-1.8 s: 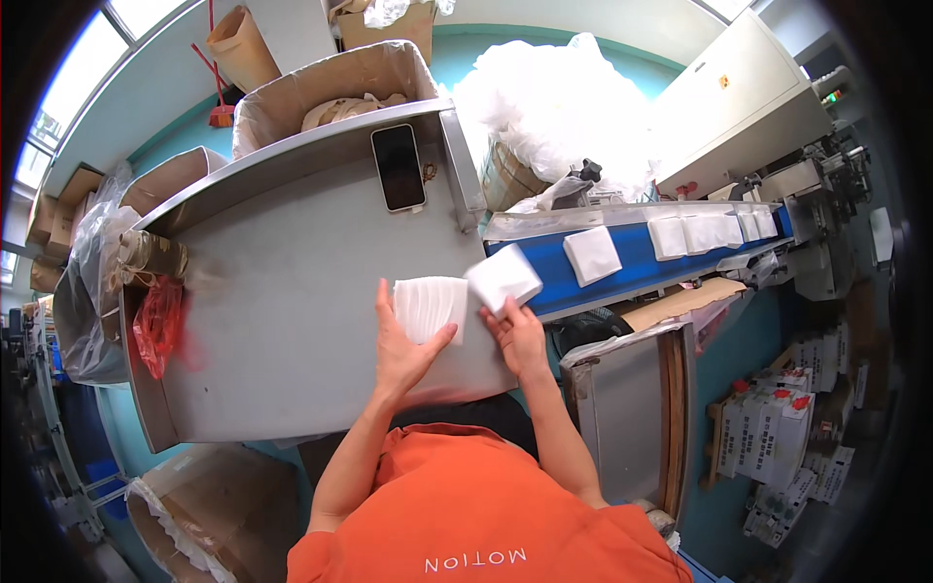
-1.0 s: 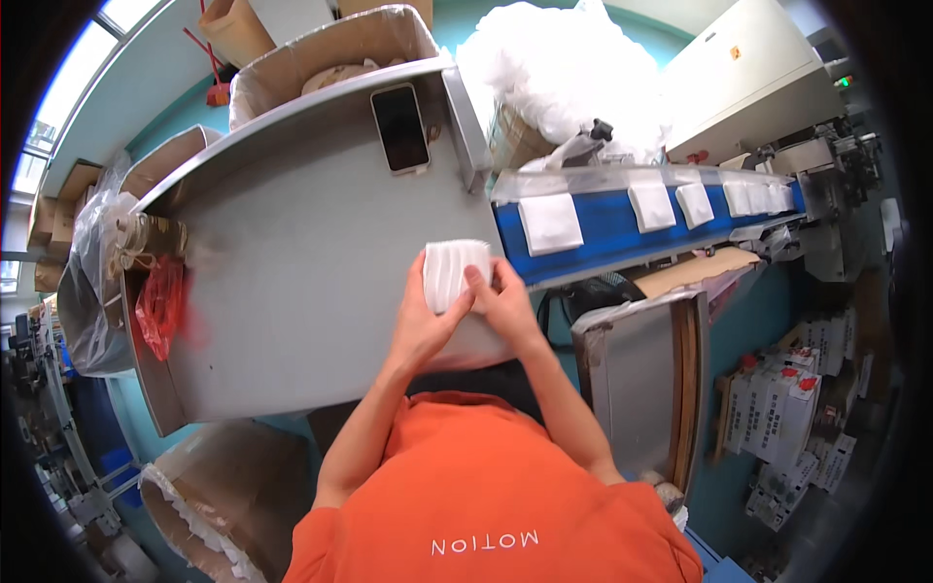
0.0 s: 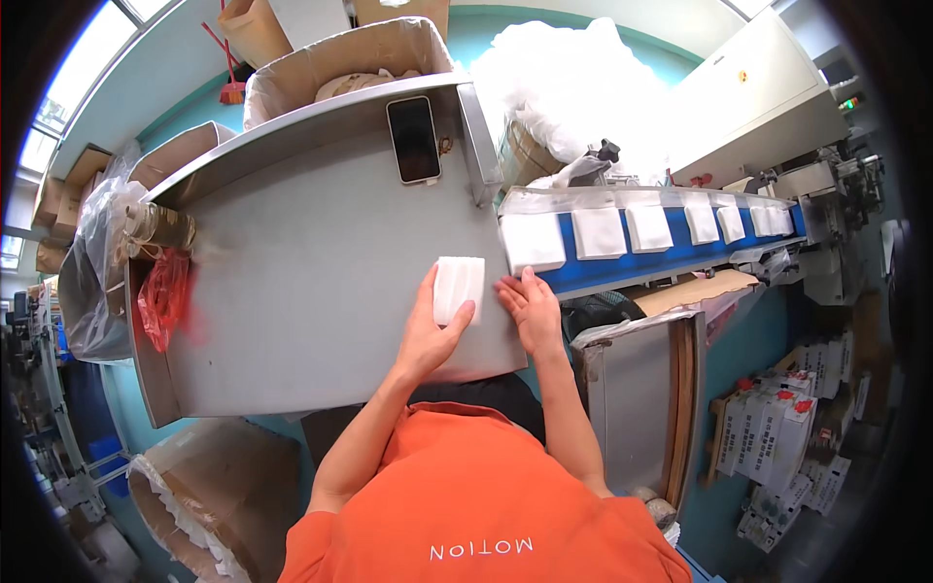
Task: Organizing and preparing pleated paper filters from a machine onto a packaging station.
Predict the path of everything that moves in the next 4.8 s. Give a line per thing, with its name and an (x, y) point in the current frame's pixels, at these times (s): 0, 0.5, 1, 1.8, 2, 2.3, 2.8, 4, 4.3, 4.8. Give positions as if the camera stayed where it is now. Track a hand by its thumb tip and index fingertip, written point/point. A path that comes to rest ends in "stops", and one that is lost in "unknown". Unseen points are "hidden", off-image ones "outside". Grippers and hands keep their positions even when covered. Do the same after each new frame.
short stack of white paper filters: (459, 289) (470, 294) (472, 298) (477, 260) (499, 234) hidden hidden hidden hidden hidden
long row of white paper filters: hidden hidden hidden (649, 577) (649, 577) (649, 577) (637, 549) (670, 507) (489, 378) (327, 329)
tape-wrapped cylindrical weight: hidden hidden (645, 508) (645, 508) (645, 508) (645, 508) (627, 511) (606, 524) (606, 524) hidden
left hand: (466, 308)/(434, 269) (484, 322)/(444, 273) (468, 315)/(453, 279) (466, 289)/(488, 271) (490, 251)/(508, 234) (632, 403)/(656, 392) (610, 514)/(644, 490) (644, 457)/(659, 410) (365, 354)/(352, 294) (233, 345)/(216, 343)
right hand: (517, 274)/(508, 274) (481, 291)/(477, 288) (480, 289)/(481, 289) (499, 328)/(499, 325) (485, 413)/(478, 409) (615, 561)/(618, 559) outside (659, 540)/(669, 527) (546, 412)/(589, 385) (455, 283)/(454, 291)

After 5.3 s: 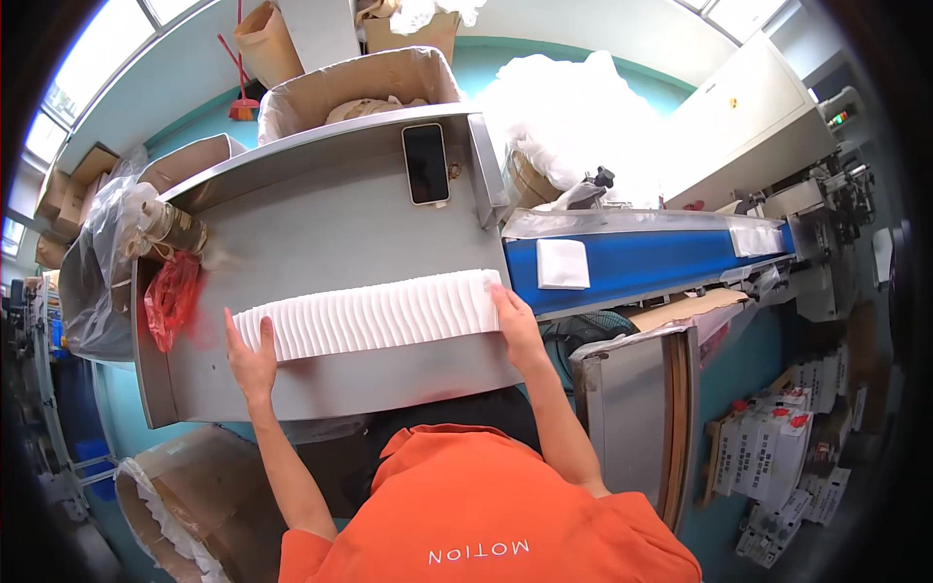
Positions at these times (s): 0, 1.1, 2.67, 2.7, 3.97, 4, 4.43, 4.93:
long row of white paper filters: (370, 315) (384, 312) (387, 307) (388, 307) (403, 297) stops
left hand: (264, 320)/(224, 312) (283, 315)/(248, 305) (296, 317)/(259, 309) (298, 317)/(261, 308) (322, 319)/(280, 305) (324, 318)/(281, 304) (331, 315)/(289, 298) (335, 314)/(293, 294)
right hand: (491, 291)/(485, 291) (495, 310)/(485, 308) (491, 308)/(477, 306) (492, 316)/(479, 313) (493, 294)/(488, 296) (491, 294)/(488, 295) (514, 289)/(508, 290) (524, 295)/(510, 297)

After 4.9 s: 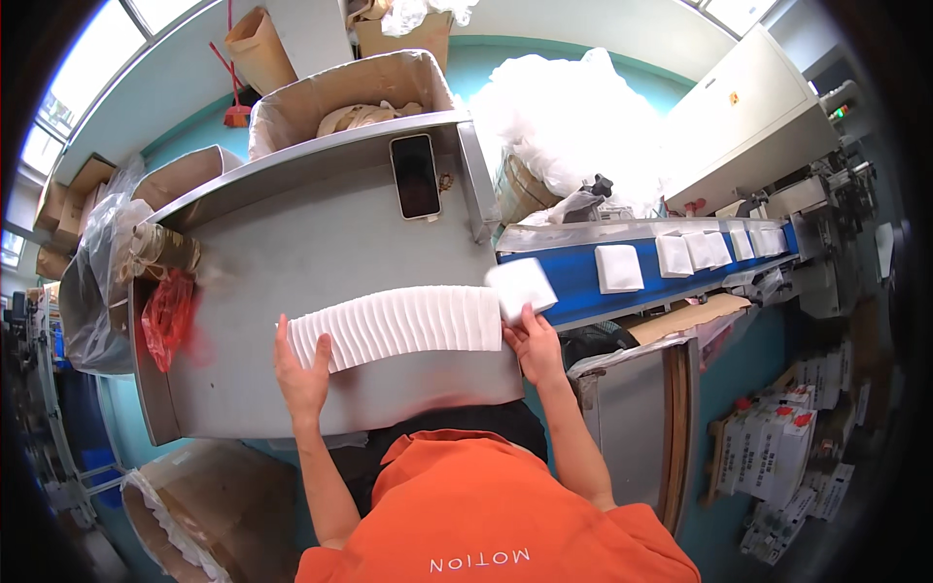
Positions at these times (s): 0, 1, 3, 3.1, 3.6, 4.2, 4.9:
long row of white paper filters: (397, 321) (390, 317) (380, 301) (382, 303) (387, 318) (386, 320) (401, 318)
left hand: (325, 335)/(282, 316) (315, 331)/(270, 312) (323, 334)/(279, 320) (327, 336)/(281, 318) (342, 335)/(301, 309) (350, 335)/(304, 310) (373, 339)/(327, 306)
right hand: (519, 308)/(505, 309) (454, 309)/(439, 308) (452, 310)/(447, 313) (461, 332)/(456, 333) (456, 322)/(447, 321) (448, 329)/(445, 326) (489, 310)/(480, 308)

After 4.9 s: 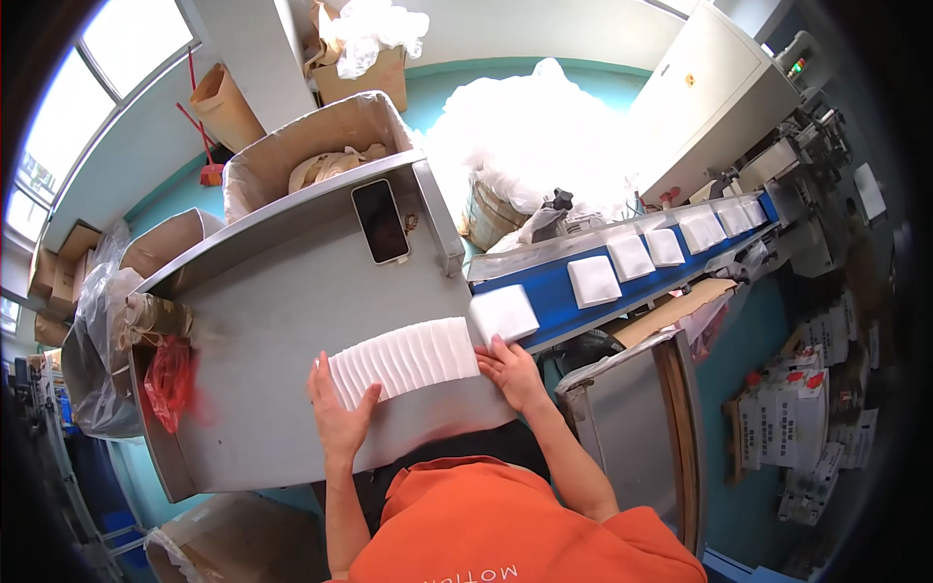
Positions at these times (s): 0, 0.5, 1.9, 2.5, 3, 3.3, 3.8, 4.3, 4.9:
long row of white paper filters: (404, 359) (403, 361) (418, 368) (418, 369) (407, 368) (423, 368) (415, 366) (414, 365) (442, 367)
folded white paper filter: (503, 315) (561, 286) hidden hidden hidden hidden hidden hidden hidden
left hand: (376, 386)/(320, 356) (381, 391)/(327, 359) (419, 391)/(363, 352) (424, 386)/(367, 349) (415, 383)/(355, 352) (434, 385)/(378, 346) (425, 383)/(378, 343) (431, 382)/(389, 342) (447, 386)/(409, 342)
right hand: (496, 337)/(485, 338) (496, 342)/(486, 342) (459, 348)/(463, 347) (460, 344)/(449, 351) (453, 354)/(444, 354) (465, 344)/(461, 347) (478, 339)/(469, 345) (494, 339)/(485, 344) (477, 348)/(472, 351)

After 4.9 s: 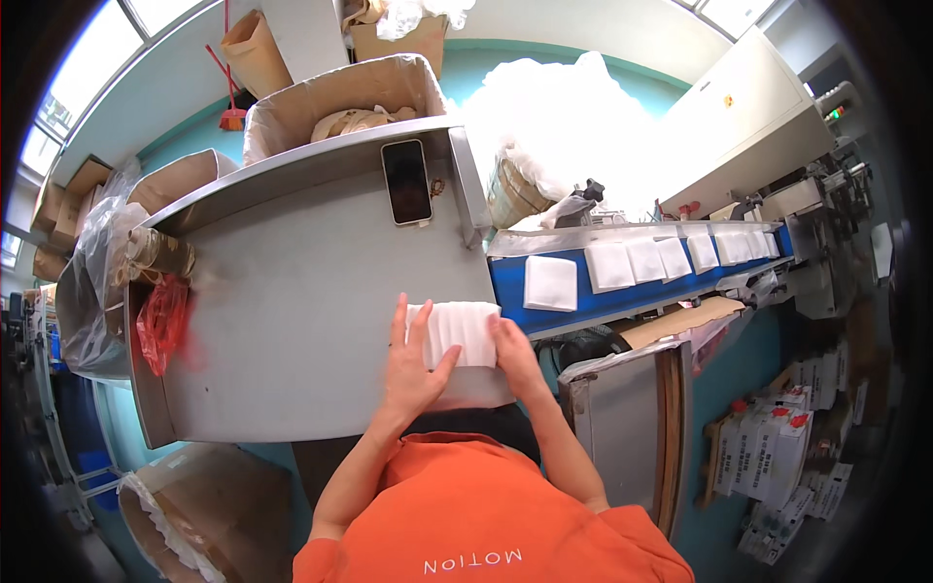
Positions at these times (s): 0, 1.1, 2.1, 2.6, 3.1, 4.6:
long row of white paper filters: (452, 334) (460, 336) (441, 329) (445, 329) (452, 329) (417, 313)
left hand: (456, 354)/(424, 304) (462, 356)/(435, 305) (458, 352)/(409, 309) (463, 352)/(418, 310) (466, 356)/(422, 311) (398, 343)/(421, 320)
right hand: (489, 320)/(483, 323) (488, 325)/(483, 329) (462, 324)/(449, 331) (522, 312)/(510, 310) (464, 330)/(458, 332) (518, 301)/(519, 304)

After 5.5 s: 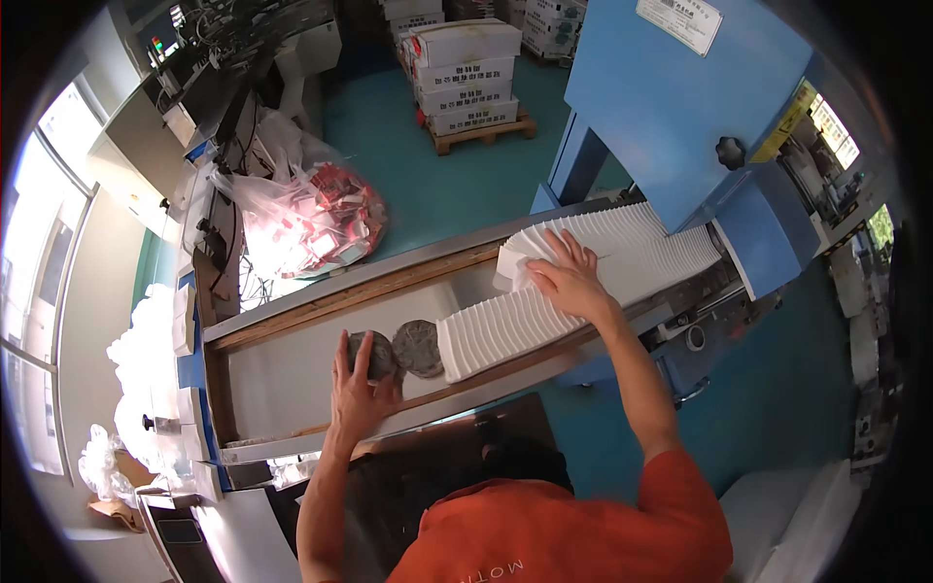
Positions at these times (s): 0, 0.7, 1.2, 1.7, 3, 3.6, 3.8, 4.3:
long row of white paper filters: (547, 315) (547, 315) (547, 315) (547, 315) (485, 338) (312, 403) (240, 485) outside
tape-wrapped cylindrical weight: (372, 356) (357, 347) (508, 274) (508, 274) (508, 274) (508, 274) (508, 274) hidden
left hand: (386, 378)/(371, 334) (358, 371)/(366, 322) (452, 292)/(434, 256) (362, 358)/(357, 352) (358, 367)/(350, 359) (242, 446)/(224, 426) (237, 544)/(221, 534) outside
right hand: (539, 278)/(535, 268) (483, 260)/(483, 254) (527, 266)/(534, 253) (651, 289)/(662, 280) (598, 291)/(605, 293) (391, 383)/(421, 324) (275, 460)/(280, 400) (235, 577)/(211, 568)

